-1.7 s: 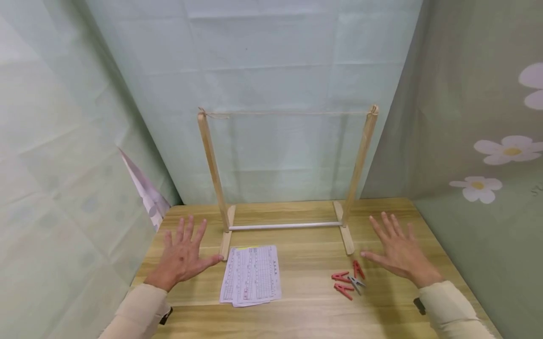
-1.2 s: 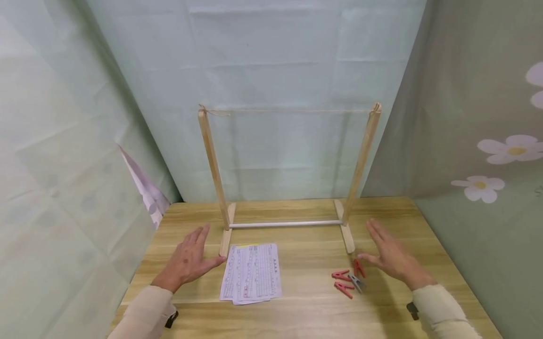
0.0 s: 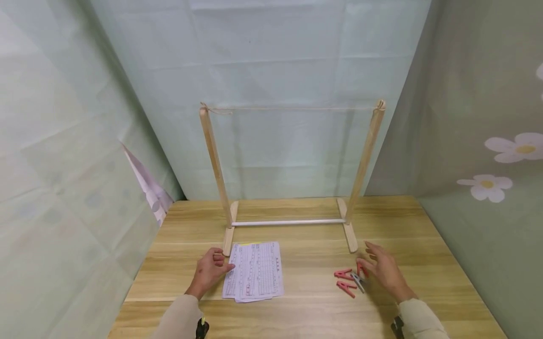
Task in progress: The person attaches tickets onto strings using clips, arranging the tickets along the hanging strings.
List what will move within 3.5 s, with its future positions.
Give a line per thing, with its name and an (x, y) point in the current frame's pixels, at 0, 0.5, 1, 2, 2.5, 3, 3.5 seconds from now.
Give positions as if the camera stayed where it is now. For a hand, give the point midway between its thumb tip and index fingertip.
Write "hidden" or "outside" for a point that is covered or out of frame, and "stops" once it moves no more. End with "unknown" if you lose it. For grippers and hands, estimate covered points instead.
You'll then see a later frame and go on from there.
pale purple paper ticket: (232, 273) (232, 273) (232, 273) (234, 271) (233, 267) (231, 253) (227, 240)
red clothespin: (361, 268) (361, 268) (360, 265) (366, 266) (364, 258) (364, 249) (360, 240)
left hand: (217, 261) (220, 265) (220, 266) (219, 266) (218, 259) (213, 248) (205, 235)
right hand: (353, 252) (357, 258) (355, 265) (358, 271) (358, 261) (357, 251) (354, 241)

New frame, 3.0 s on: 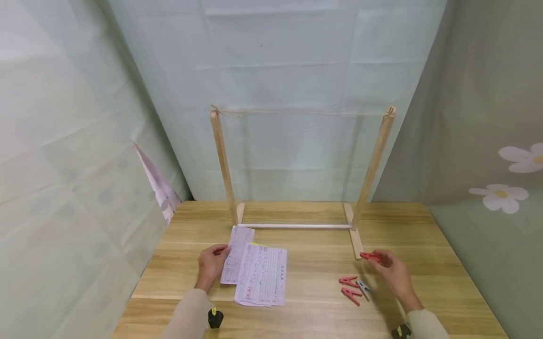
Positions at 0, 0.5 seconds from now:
pale purple paper ticket: (237, 254) (232, 241)
left hand: (218, 248) (211, 235)

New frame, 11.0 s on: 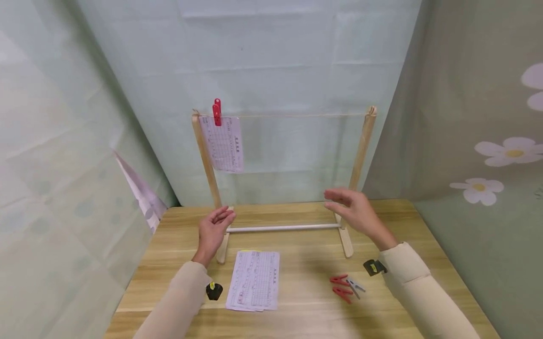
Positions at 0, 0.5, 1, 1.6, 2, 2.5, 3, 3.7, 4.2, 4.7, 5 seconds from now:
red clothespin: (339, 280) (339, 280) (339, 280) (339, 280) (339, 280) (339, 280) (339, 280) (338, 279) (336, 276) (332, 267) (332, 262)
left hand: (222, 211) (225, 227) (228, 241) (227, 247) (229, 246) (231, 248) (231, 251) (231, 254) (233, 253) (235, 250) (235, 248)
right hand: (316, 200) (330, 223) (336, 241) (337, 259) (336, 266) (333, 270) (333, 276) (333, 280) (332, 277) (328, 265) (327, 260)

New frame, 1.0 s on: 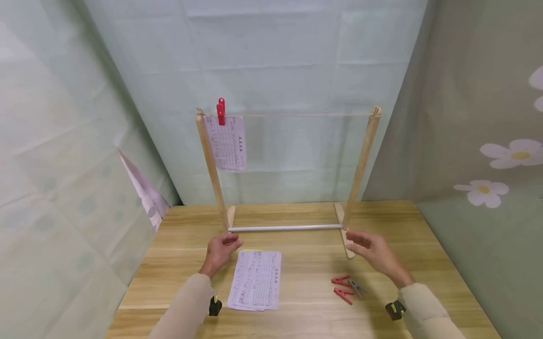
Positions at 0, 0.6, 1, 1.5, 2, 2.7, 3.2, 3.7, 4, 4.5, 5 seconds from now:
pale purple ticket with yellow edge: hidden hidden hidden hidden hidden hidden hidden (241, 269) (240, 269) (244, 263) (244, 254)
red clothespin: (340, 281) (340, 281) (340, 281) (340, 281) (340, 281) (340, 280) (338, 277) (334, 267) (334, 262) (334, 255) (335, 249)
stack of pale purple tickets: (256, 281) (256, 281) (256, 281) (256, 281) (256, 281) (256, 281) (257, 283) (257, 282) (260, 282) (265, 287) (268, 288)
left hand: (230, 240) (229, 246) (231, 245) (232, 247) (232, 250) (233, 253) (234, 252) (237, 249) (237, 247) (235, 239) (232, 229)
right hand: (338, 241) (339, 259) (338, 267) (335, 271) (334, 276) (335, 281) (334, 278) (330, 266) (329, 260) (329, 252) (330, 246)

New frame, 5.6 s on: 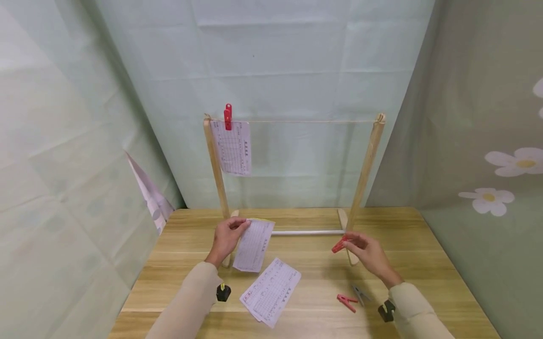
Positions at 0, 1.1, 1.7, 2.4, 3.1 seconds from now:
pale purple ticket with yellow edge: (254, 246) (259, 224) (262, 214) (260, 201) (264, 185)
red clothespin: (340, 245) (342, 233) (340, 224) (335, 212) (330, 183)
left hand: (239, 223) (242, 201) (243, 190) (240, 176) (241, 157)
right hand: (335, 241) (334, 229) (331, 224) (326, 209) (321, 181)

